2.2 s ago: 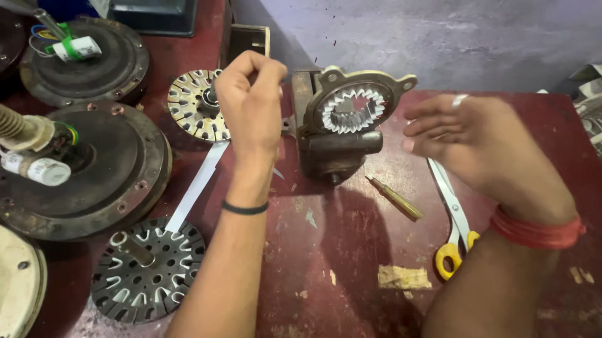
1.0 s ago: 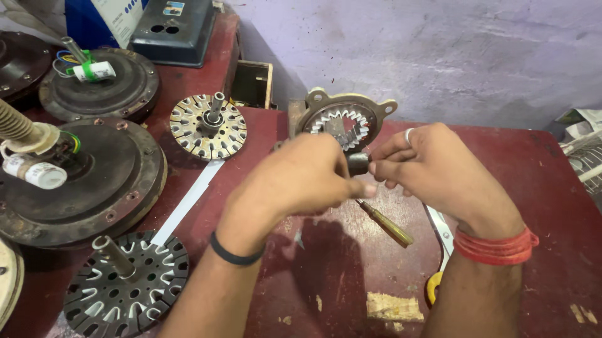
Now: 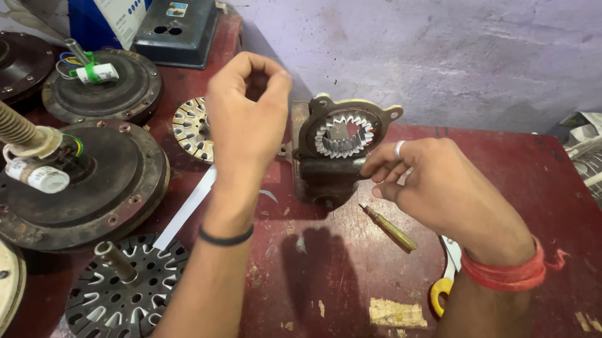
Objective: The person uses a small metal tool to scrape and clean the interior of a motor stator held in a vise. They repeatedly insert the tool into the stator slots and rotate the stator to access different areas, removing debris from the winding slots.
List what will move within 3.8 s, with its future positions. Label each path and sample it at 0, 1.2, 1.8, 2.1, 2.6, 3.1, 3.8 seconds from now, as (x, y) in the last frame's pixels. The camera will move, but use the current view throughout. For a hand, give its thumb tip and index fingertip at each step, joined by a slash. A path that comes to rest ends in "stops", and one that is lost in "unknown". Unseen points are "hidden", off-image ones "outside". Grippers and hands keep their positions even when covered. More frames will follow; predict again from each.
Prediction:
thin copper wire: hidden (353, 190) (348, 189) (340, 185) hidden hidden hidden
left hand: (282, 73)/(284, 76) (342, 207)/(324, 208) (326, 212)/(323, 218) (325, 170)/(322, 185) (309, 137)/(338, 132) (265, 78)/(277, 83) (346, 182)/(325, 204)
right hand: (379, 188)/(369, 172) (359, 184)/(365, 178) (364, 187)/(355, 170) (353, 189)/(351, 179) (357, 197)/(361, 177) (310, 240)/(317, 212) (372, 252)/(362, 248)

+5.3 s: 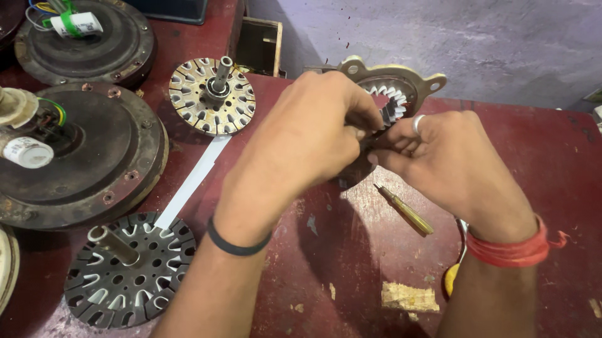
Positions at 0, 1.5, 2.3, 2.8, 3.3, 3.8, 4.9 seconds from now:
thin copper wire: (370, 146) (400, 131) (401, 129) (385, 137) (394, 128) (390, 124) (382, 122)
left hand: (353, 126)/(370, 116) (345, 56)/(363, 86) (349, 45)/(371, 81) (346, 51)/(364, 82) (335, 61)/(360, 79) (348, 52)/(369, 91) (352, 48)/(364, 86)
right hand: (379, 156)/(379, 145) (419, 145)/(420, 142) (412, 139)/(415, 139) (399, 138)/(401, 137) (406, 132)/(402, 129) (399, 125)/(402, 112) (393, 128)/(388, 116)

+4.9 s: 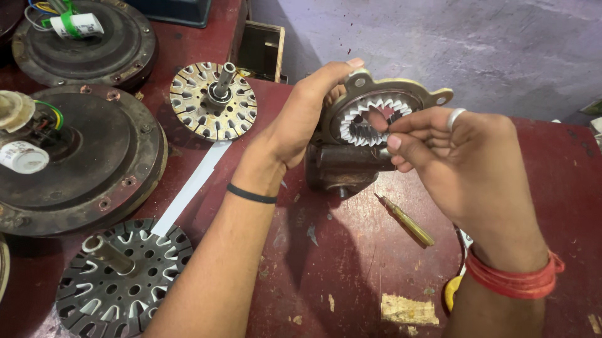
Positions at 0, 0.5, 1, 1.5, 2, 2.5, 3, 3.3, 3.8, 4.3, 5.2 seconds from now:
thin copper wire: (384, 134) (374, 155) (389, 155) (383, 152) (380, 149) (374, 159) (375, 151) (375, 154) (377, 154) (388, 156) (393, 146)
left hand: (355, 59)/(366, 97) (350, 72)/(366, 101) (348, 72)/(358, 100) (345, 78)/(371, 105) (340, 82)/(365, 109) (337, 83)/(366, 111) (338, 93)/(370, 116) (328, 104)/(371, 120) (316, 103)/(357, 82) (382, 166)/(381, 112) (379, 146)/(377, 109)
right hand: (395, 141)/(390, 128) (385, 167)/(393, 171) (404, 160)/(403, 162) (398, 162)/(402, 156) (394, 157)/(396, 153) (380, 170)/(379, 150) (385, 163)/(387, 156) (380, 168)/(385, 155) (387, 160)/(396, 164) (397, 158)/(402, 156) (407, 182)/(411, 181)

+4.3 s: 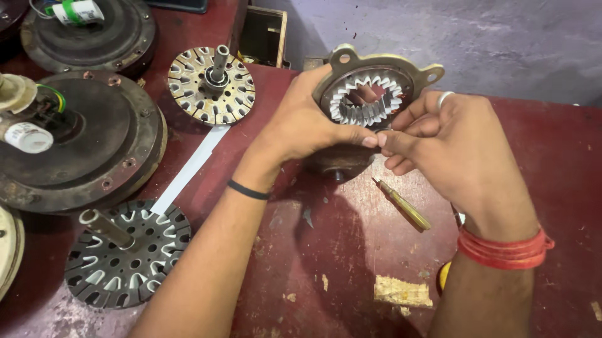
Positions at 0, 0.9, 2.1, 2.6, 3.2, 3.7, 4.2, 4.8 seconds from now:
thin copper wire: (379, 131) (386, 122) (373, 132) (374, 127) (372, 135) (396, 140) (416, 144) (478, 173)
left hand: (374, 142)/(373, 86) (370, 122)/(368, 84) (370, 126)/(372, 86) (355, 105)/(368, 99) (366, 132)/(373, 97) (368, 127)/(372, 101) stops
right hand: (388, 133)/(393, 131) (399, 158)/(403, 157) (375, 140)/(374, 148) (383, 124)/(389, 131) (378, 142)/(383, 151) (414, 156)/(421, 160) (416, 156)/(400, 142) (456, 199)/(463, 174)

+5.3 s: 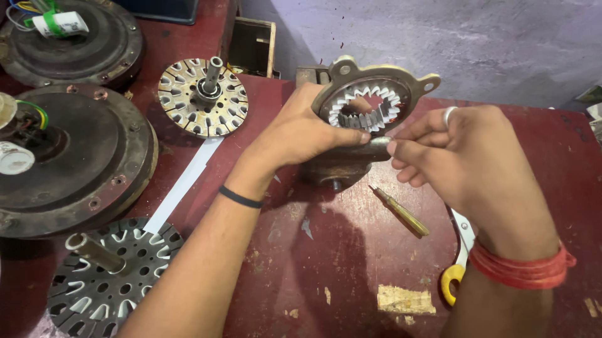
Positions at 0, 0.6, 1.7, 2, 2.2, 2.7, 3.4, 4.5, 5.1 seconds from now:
thin copper wire: (388, 137) (372, 137) (397, 141) (417, 160) (438, 251) (427, 226) (407, 182) (372, 154) (378, 148)
left hand: (365, 141)/(367, 113) (364, 140)/(360, 115) (362, 136)/(362, 109) (365, 131)/(355, 103) (367, 129)/(359, 103) (386, 134)/(369, 65) (370, 136)/(367, 103) (366, 141)/(365, 105) (361, 139)/(366, 102)
right hand: (400, 143)/(397, 146) (370, 144)/(383, 83) (392, 140)/(406, 126) (424, 175)/(421, 180) (444, 273)/(438, 274) (499, 271)/(501, 249) (414, 185)/(411, 175) (367, 167)/(397, 152) (385, 151)/(395, 152)

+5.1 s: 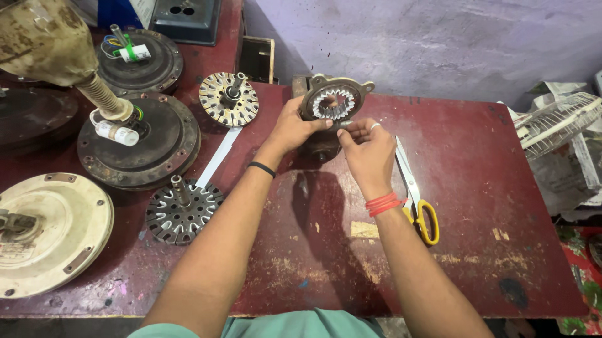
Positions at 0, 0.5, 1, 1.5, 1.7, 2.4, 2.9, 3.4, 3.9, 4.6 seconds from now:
thin copper wire: (339, 128) (336, 123) (338, 121) (340, 127) (353, 141) (337, 157) (348, 152) (347, 124) (351, 108) (342, 105)
left hand: (330, 124)/(332, 100) (331, 125)/(332, 100) (332, 126)/(334, 102) (336, 122)/(334, 103) (337, 122)/(334, 102) (327, 178)/(338, 166) (347, 147)/(351, 135) (342, 139)/(343, 122) (283, 81)/(301, 82) (324, 66)/(334, 94)
right hand: (342, 129)/(349, 130) (342, 124)/(349, 123) (343, 122)/(347, 121) (343, 129)/(347, 130) (344, 142)/(351, 140) (341, 152)/(349, 145) (351, 162)/(349, 156) (353, 120)/(355, 120) (354, 109)/(359, 113) (344, 108)/(349, 111)

